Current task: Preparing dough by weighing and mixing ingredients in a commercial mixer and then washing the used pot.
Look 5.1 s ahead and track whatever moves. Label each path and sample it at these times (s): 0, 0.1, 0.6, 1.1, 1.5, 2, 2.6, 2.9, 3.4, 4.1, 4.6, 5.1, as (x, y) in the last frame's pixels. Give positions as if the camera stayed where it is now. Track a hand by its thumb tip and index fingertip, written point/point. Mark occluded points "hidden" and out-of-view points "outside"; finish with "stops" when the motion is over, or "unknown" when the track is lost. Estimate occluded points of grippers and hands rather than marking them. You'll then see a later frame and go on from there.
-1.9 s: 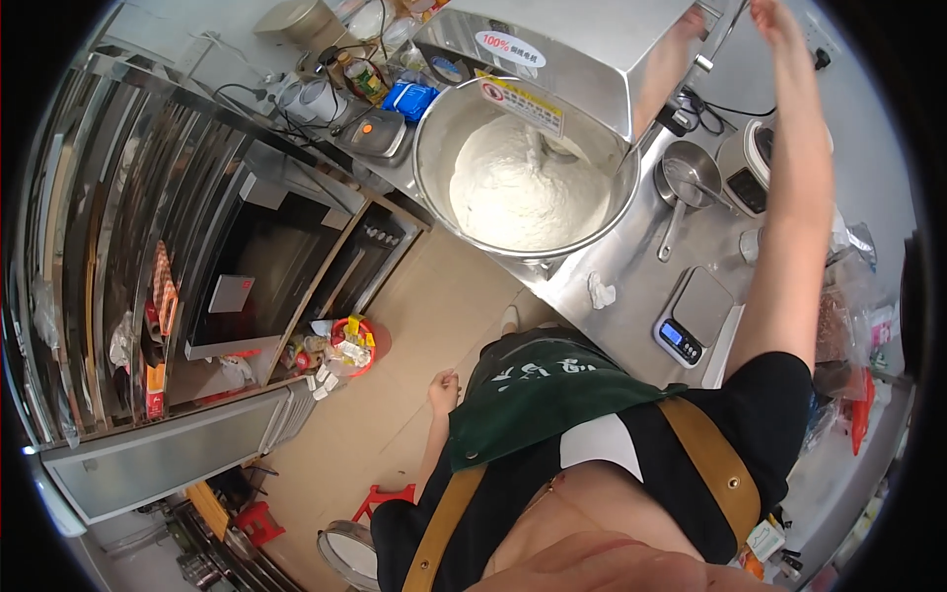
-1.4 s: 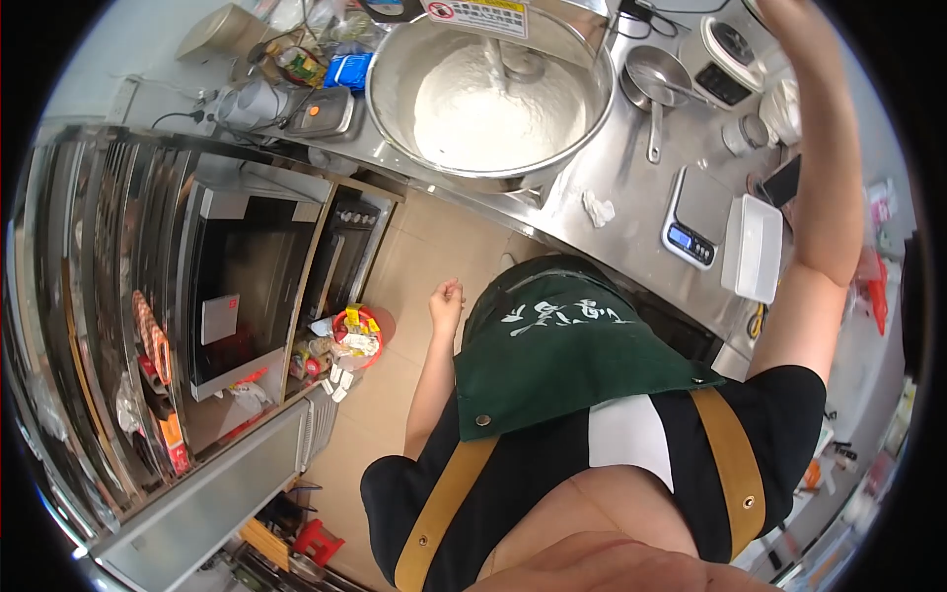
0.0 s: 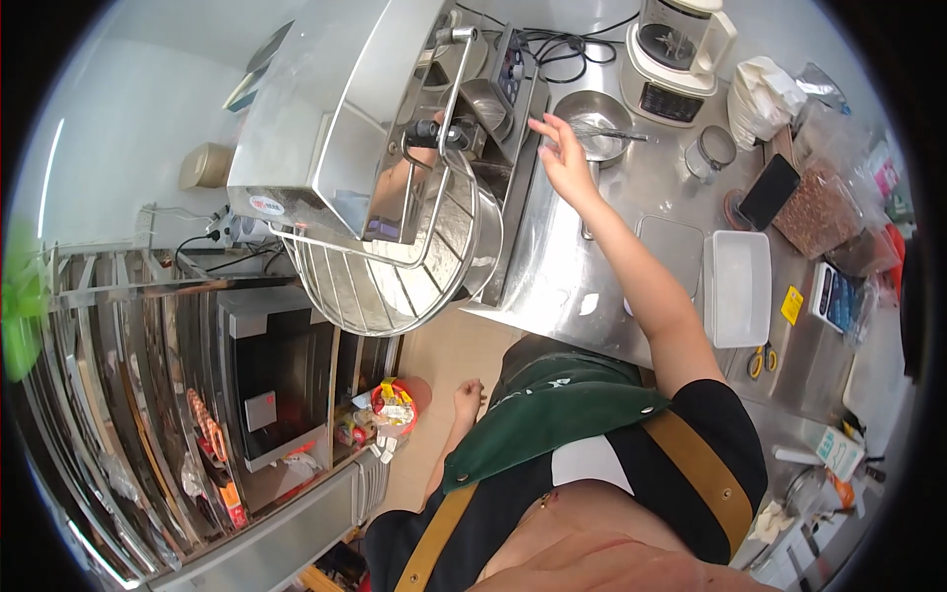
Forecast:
left hand: (477, 381)/(481, 382) (485, 395)/(486, 397) (487, 397)/(488, 396) (475, 397)/(477, 397) (477, 393)/(478, 393) (478, 392)/(479, 391) (478, 385)/(480, 385) (478, 391)/(479, 390) (478, 389)/(480, 389) (478, 388)/(481, 389) (486, 366)/(488, 364) (543, 318)/(541, 309)
right hand: (544, 149)/(546, 117) (543, 136)/(548, 105) (517, 128)/(525, 95) (509, 131)/(517, 93) (509, 130)/(520, 92) unknown

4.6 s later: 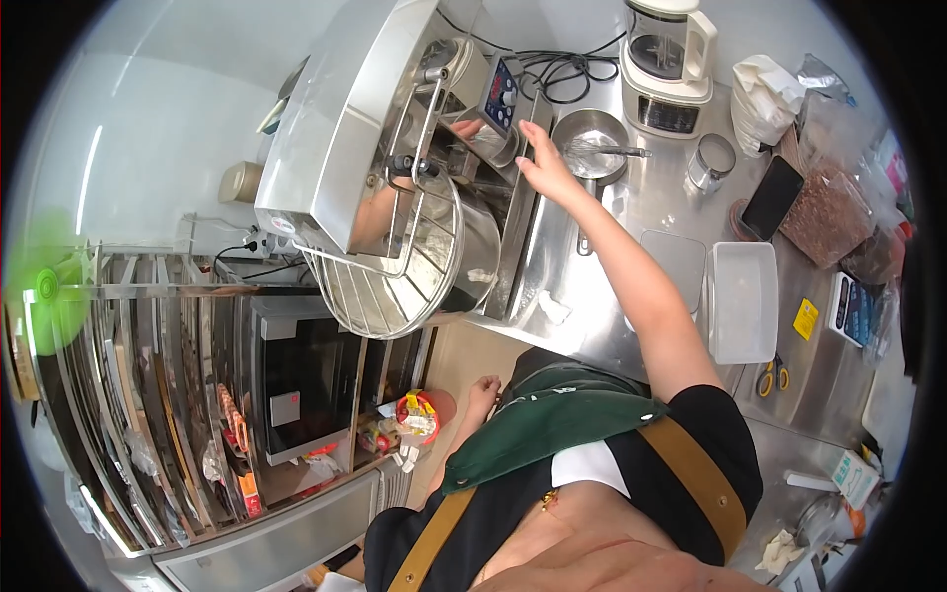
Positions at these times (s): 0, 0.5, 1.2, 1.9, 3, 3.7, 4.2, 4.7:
white rectangular plastic tray: (743, 302) (742, 297) (730, 277) (675, 273) (678, 275) (823, 359) (823, 373) (823, 373)
small steel saucepan: (592, 147) (592, 147) (592, 147) (592, 147) (592, 147) (592, 147) (593, 143) (618, 208)
small metal whisk: (608, 148) (608, 148) (608, 148) (608, 148) (608, 148) (608, 148) (611, 147) (639, 220)
left hand: (496, 380)/(499, 379) (546, 334)/(545, 325) (546, 303)/(546, 286) (540, 330)/(537, 315) (547, 327)/(549, 318) (560, 246)/(548, 236) (595, 197)/(587, 203) (595, 297)/(590, 295)
right hand: (520, 158)/(526, 123) (709, 298)/(725, 288) (717, 321)/(719, 315) (675, 313)/(688, 293) (709, 327)/(714, 323) (802, 399)/(805, 402) (788, 423)/(800, 431) (689, 326)/(715, 299)

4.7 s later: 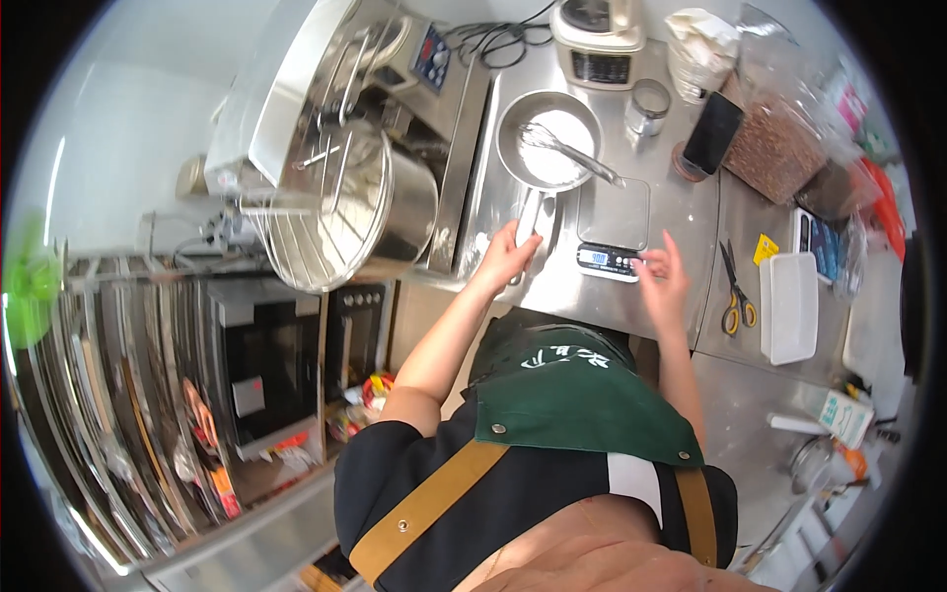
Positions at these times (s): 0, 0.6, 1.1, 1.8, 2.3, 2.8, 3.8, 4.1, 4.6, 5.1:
small steel saucepan: (547, 142) (433, 343) (360, 409) (337, 409) (341, 436) (356, 516) (364, 568) (377, 586) outside outside
small metal whisk: (570, 151) (463, 327) (360, 397) (335, 393) (334, 434) (344, 519) (330, 583) outside outside outside
left hand: (539, 240)/(534, 239) (480, 408)/(476, 404) (434, 444)/(431, 445) (416, 431)/(415, 437) (417, 441)/(416, 442) (417, 498)/(424, 501) (392, 537)/(400, 541) (397, 557)/(405, 559) outside outside
right hand: (640, 261)/(664, 232) (502, 334)/(494, 322) (382, 387)/(375, 380) (352, 375)/(348, 370) (344, 412)/(341, 409) (352, 494)/(348, 493) (336, 562)/(337, 562) (353, 584)/(354, 585) outside outside

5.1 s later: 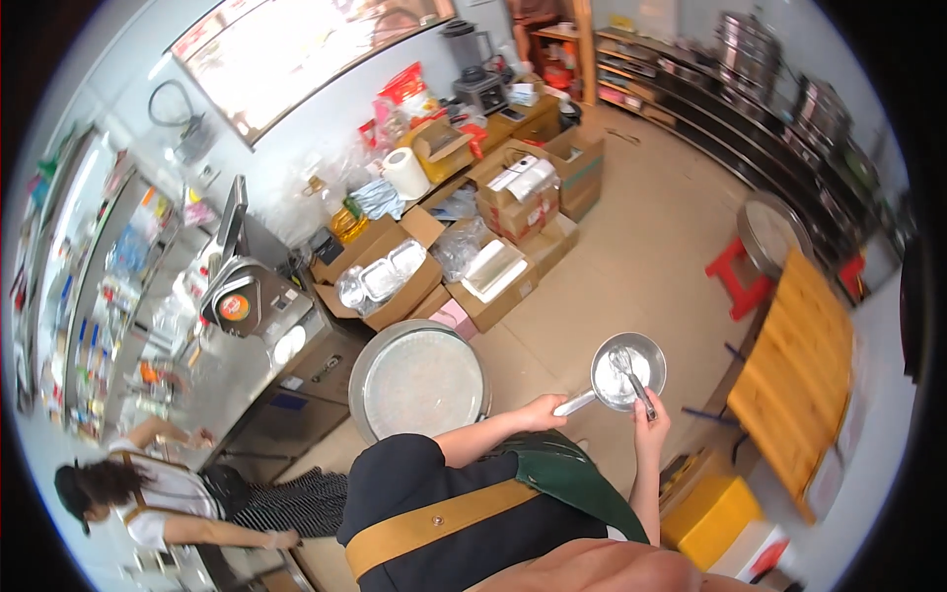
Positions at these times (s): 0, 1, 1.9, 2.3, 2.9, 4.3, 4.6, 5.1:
small steel saucepan: (627, 371) (671, 142) (776, 143) (830, 193) (879, 250) hidden hidden hidden
small metal whisk: (635, 382) (679, 153) (775, 148) (828, 196) (877, 251) hidden hidden hidden
left hand: (564, 419)/(565, 410) (654, 170)/(651, 172) (750, 127)/(748, 126) (808, 171)/(807, 171) (864, 230)/(863, 230) unknown
right hand: (639, 399)/(645, 386) (705, 277)/(718, 278) (767, 240)/(769, 251) (751, 241)/(743, 244) (842, 290)/(840, 293) unknown

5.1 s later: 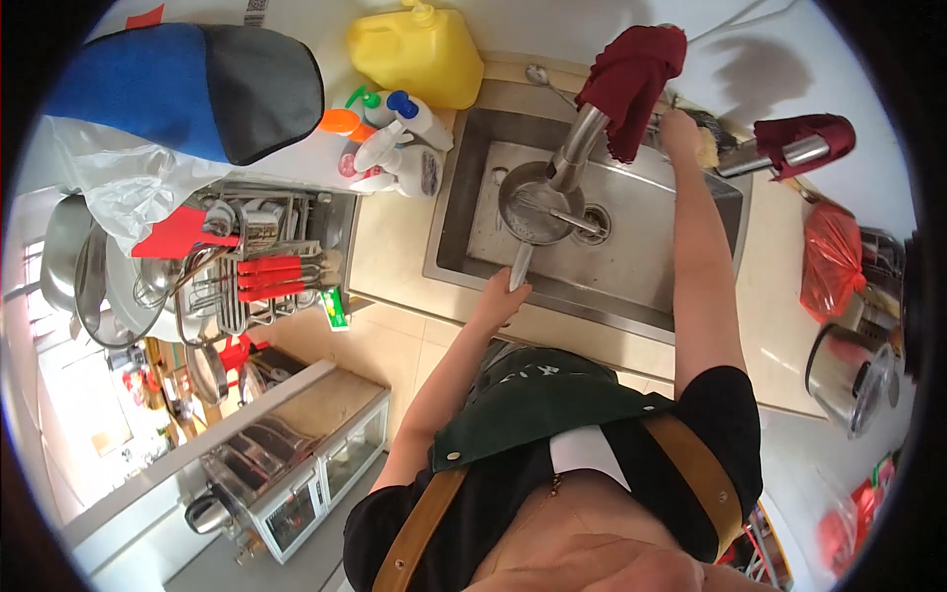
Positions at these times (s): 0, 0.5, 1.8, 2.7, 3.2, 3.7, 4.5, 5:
small steel saucepan: (539, 203) (551, 211) (548, 204) (531, 203) (514, 183) (502, 165) (559, 215) (544, 190)
small metal whisk: (562, 216) (577, 210) (576, 209) (608, 202) (612, 210) (614, 216) (641, 218) (639, 210)
left hand: (526, 288)/(519, 288) (542, 283)/(536, 284) (546, 271)/(540, 276) (535, 261)/(529, 262) (490, 254)/(483, 243) (485, 241)/(480, 235) (531, 272)/(522, 274) (530, 262)/(524, 263)
right hand: (663, 113)/(665, 121) (642, 156)/(645, 157) (597, 213)/(606, 215) (630, 220)/(635, 214) (640, 237)/(644, 230) (639, 243)/(643, 238) (661, 244)/(663, 238) (662, 244)/(663, 236)

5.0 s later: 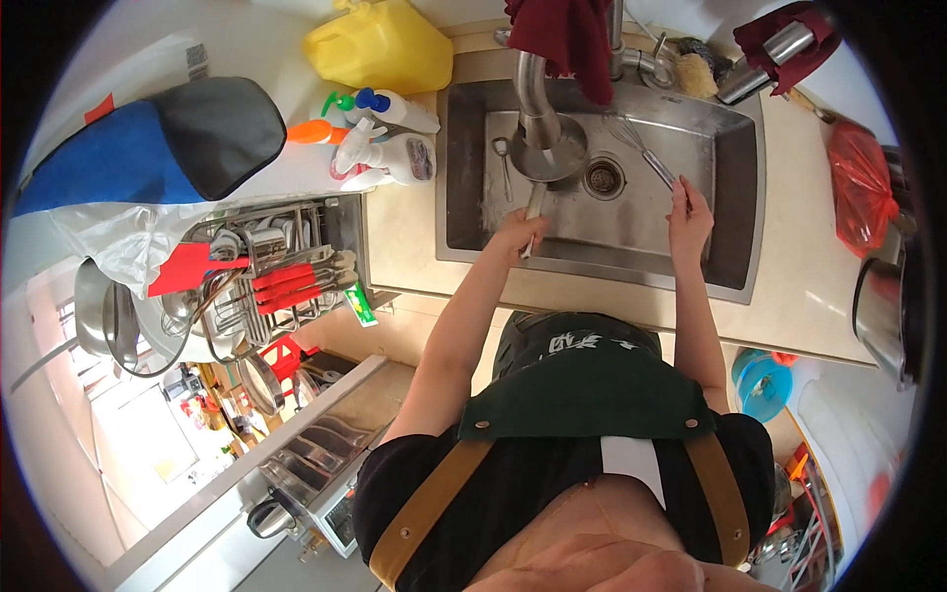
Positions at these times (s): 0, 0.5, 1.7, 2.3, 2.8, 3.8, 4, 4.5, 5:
small steel saucepan: (547, 149) (524, 139) (479, 145) (495, 152) (534, 166) (550, 167) (539, 166) (504, 147) (502, 163)
small metal whisk: (648, 154) (610, 169) (551, 157) (592, 167) (568, 193) (641, 130) (650, 141) (659, 85) (662, 177)
left hand: (546, 225)/(540, 228) (517, 219)/(506, 210) (487, 233)/(476, 230) (499, 237)/(488, 232) (530, 247)/(517, 240) (557, 235)/(551, 237) (531, 237)/(526, 232) (471, 231)/(471, 225) (466, 245)/(464, 238)
right hand: (678, 187)/(680, 179) (643, 190)/(645, 182) (571, 170)/(575, 158) (628, 182)/(627, 184) (588, 185)/(592, 181) (668, 137)/(669, 128) (667, 120)/(673, 105) (659, 63)/(659, 51) (679, 163)/(681, 137)

